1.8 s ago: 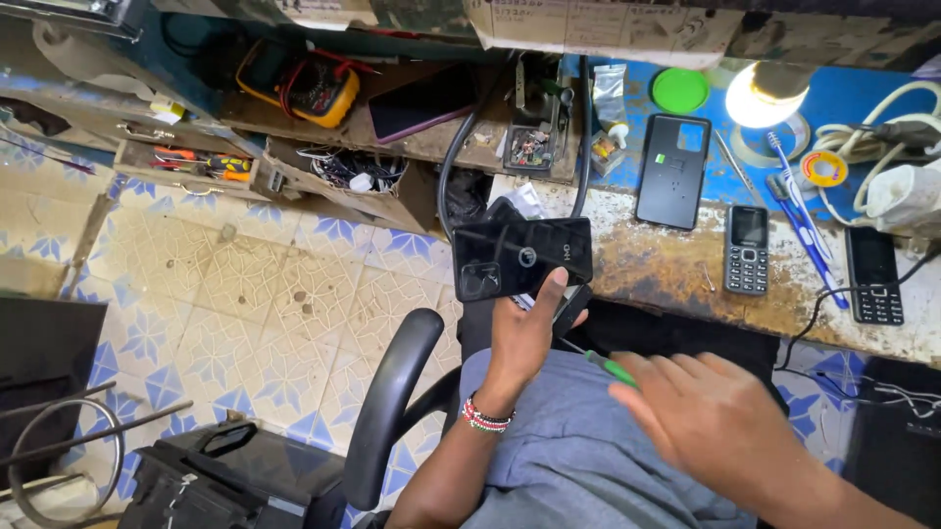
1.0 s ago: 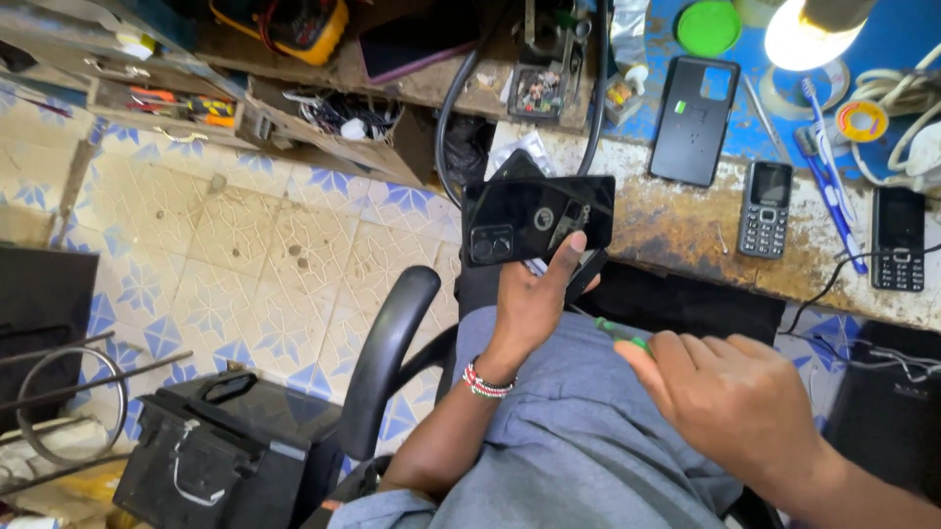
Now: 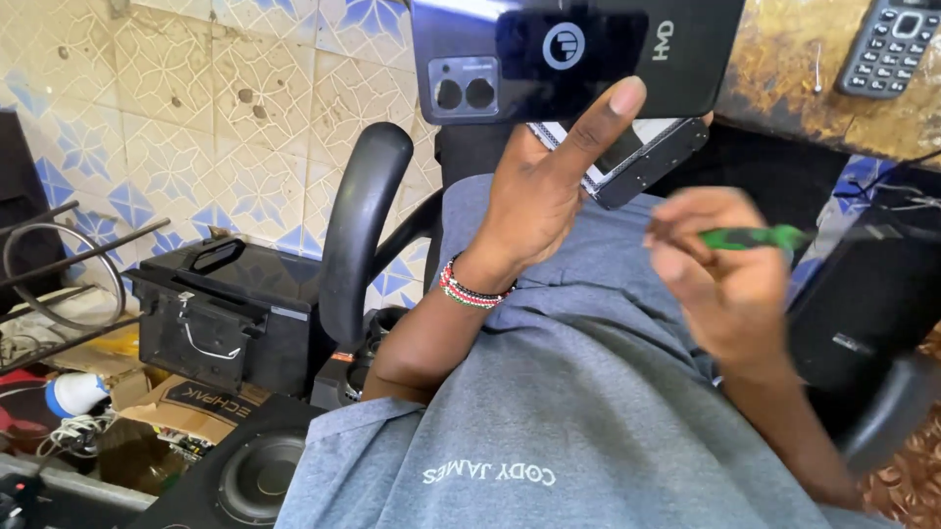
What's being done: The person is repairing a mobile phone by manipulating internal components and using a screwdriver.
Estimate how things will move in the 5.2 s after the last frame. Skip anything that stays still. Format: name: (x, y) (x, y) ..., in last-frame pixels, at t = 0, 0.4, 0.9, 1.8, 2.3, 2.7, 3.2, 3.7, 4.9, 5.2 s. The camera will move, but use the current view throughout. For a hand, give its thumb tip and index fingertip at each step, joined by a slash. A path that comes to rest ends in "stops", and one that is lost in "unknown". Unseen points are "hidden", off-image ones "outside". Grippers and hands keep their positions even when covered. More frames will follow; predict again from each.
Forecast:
opened HMD smartphone with loose glossy back cover: (573, 53) (599, 80) (588, 99) (593, 101) (570, 71) (547, 36) (573, 38) (555, 28) (548, 58) (549, 58)
green and black screwdriver: (757, 238) (735, 228) (748, 235) (735, 254) (789, 169) (814, 136) (844, 97) (872, 61) (696, 200) (698, 198)
left hand: (635, 97)/(636, 117) (679, 118)/(637, 201) (676, 131)/(657, 203) (679, 147)/(618, 209) (649, 111)/(631, 110) (615, 81)/(593, 44) (624, 91)/(610, 50) (613, 68)/(531, 125) stops
right hand: (671, 244)/(663, 217) (649, 202)/(644, 228) (650, 206)/(654, 233) (655, 228)/(640, 247) (765, 201)/(791, 178) unknown

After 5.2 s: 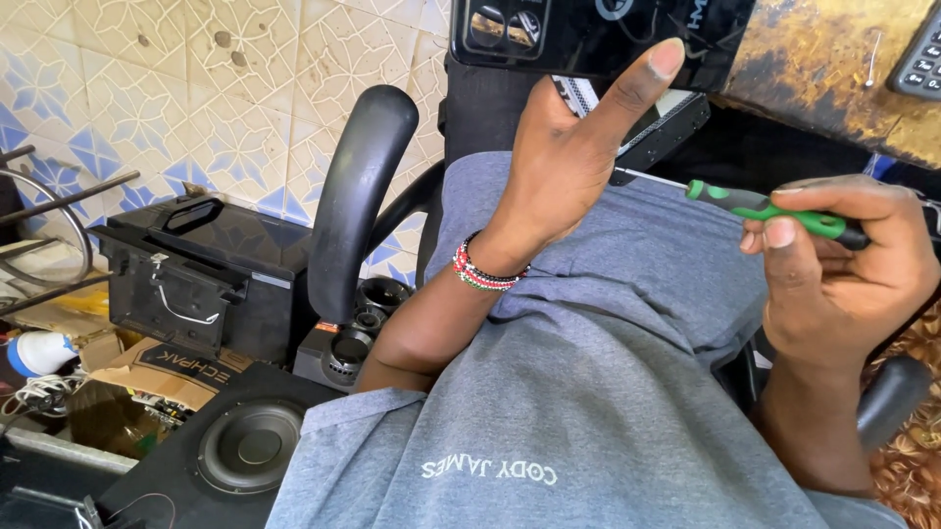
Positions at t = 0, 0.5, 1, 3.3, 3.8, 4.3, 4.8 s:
opened HMD smartphone with loose glossy back cover: (606, 32) (659, 51) (632, 77) (652, 18) outside (603, 20) (605, 42)
green and black screwdriver: (735, 200) (912, 178) (862, 204) hidden hidden (722, 268) (686, 251)
left hand: (678, 58)/(578, 116) (654, 100)/(722, 78) (601, 128)/(673, 146) (666, 107)/(700, 50) (612, 68)/(643, 26) (661, 88)/(679, 61) (663, 95)/(673, 60)
right hand: (771, 212)/(791, 198) outside (911, 237)/(932, 228) unknown

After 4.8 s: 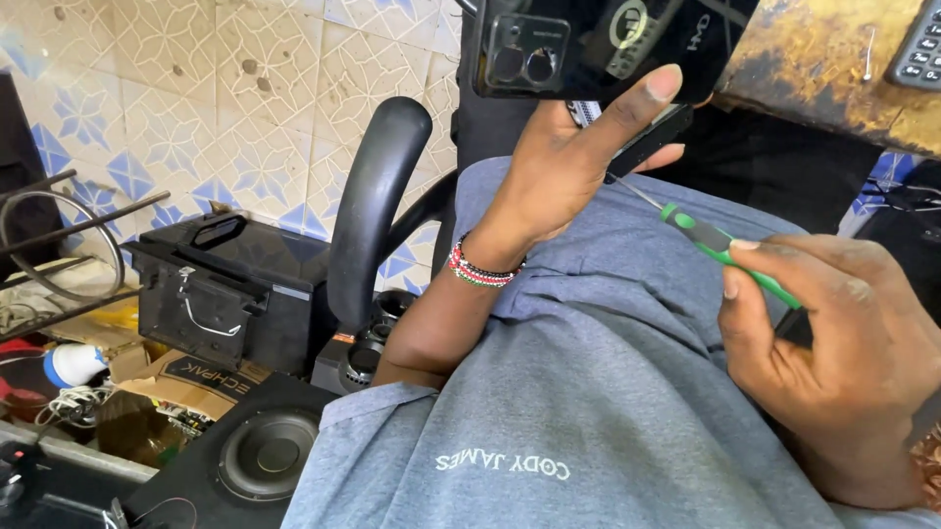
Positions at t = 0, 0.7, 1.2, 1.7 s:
opened HMD smartphone with loose glossy back cover: (617, 41) (620, 6) outside (633, 3)
green and black screwdriver: (703, 235) (695, 181) (689, 166) (691, 167)
left hand: (674, 85)/(683, 57) (652, 57)/(668, 41) (659, 52)/(667, 54) (666, 59)/(675, 45)
right hand: (730, 264)/(745, 242) (725, 214)/(740, 189) (716, 177)/(723, 186) (696, 192)/(711, 166)

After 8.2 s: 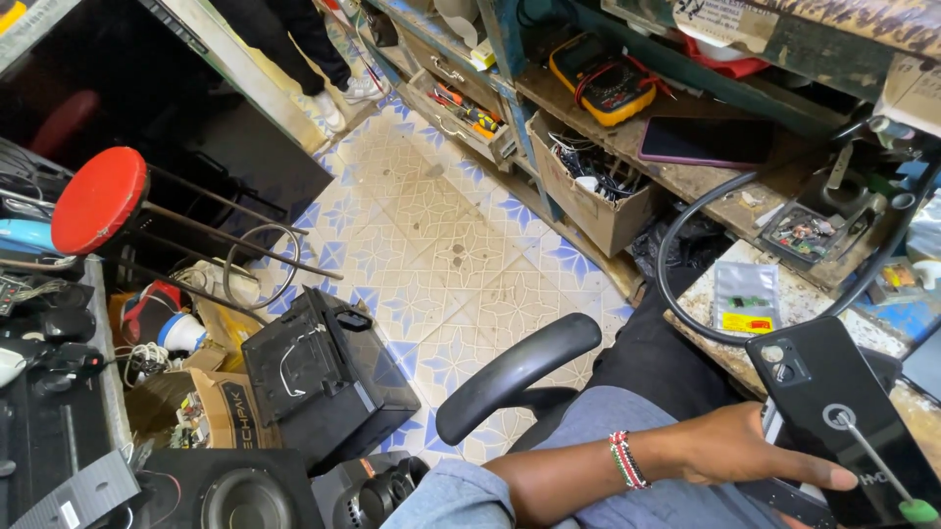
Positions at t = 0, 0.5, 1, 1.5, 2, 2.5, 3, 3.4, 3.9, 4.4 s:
opened HMD smartphone with loose glossy back cover: (841, 423) (789, 388) (788, 357) (789, 357) (788, 356) (777, 368) (779, 378) (781, 376) (760, 333) (771, 351)
green and black screwdriver: hidden outside outside outside outside (939, 520) outside outside outside (886, 507)
left hand: (842, 469)/(852, 454) (830, 445)/(823, 412) (833, 406)/(830, 405) (828, 407)/(832, 405) (821, 401)/(826, 404) (779, 398)/(826, 415) (782, 409)/(824, 417) (786, 408)/(827, 424) (813, 381)/(802, 382) (820, 402)/(772, 407)

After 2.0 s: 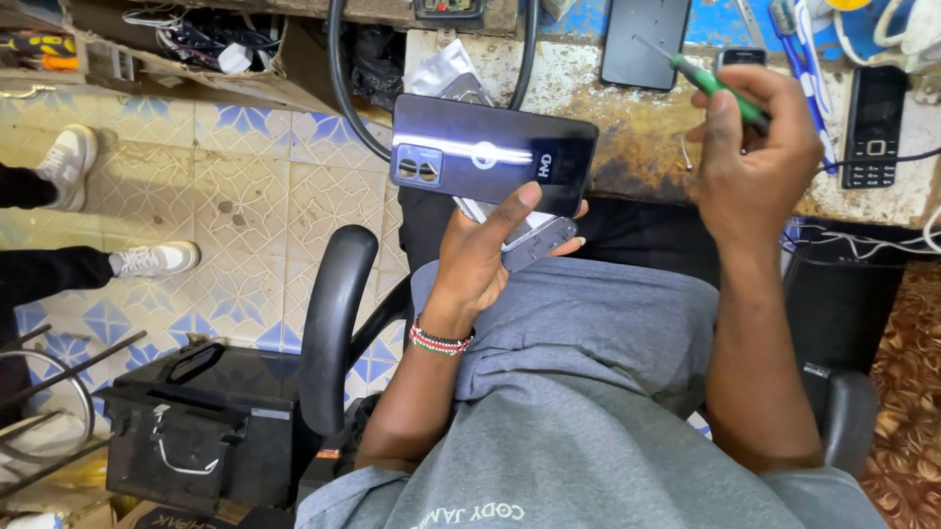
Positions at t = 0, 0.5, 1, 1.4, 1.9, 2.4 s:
opened HMD smartphone with loose glossy back cover: (493, 159) (488, 184) (496, 193) (495, 191) (444, 168) (464, 181)
green and black screwdriver: (704, 81) (663, 235) (666, 250) (669, 247) (641, 272) (625, 259)
left hand: (538, 191)/(551, 177) (498, 228)/(556, 188) (507, 236)/(556, 191) (509, 233)/(560, 198) (511, 192)/(513, 186) (529, 207)/(501, 237)
right hand: (720, 90)/(720, 80) (680, 249)/(698, 234) (679, 264)/(707, 254) (682, 259)/(708, 251) (658, 283)/(674, 277) (641, 267)/(646, 261)

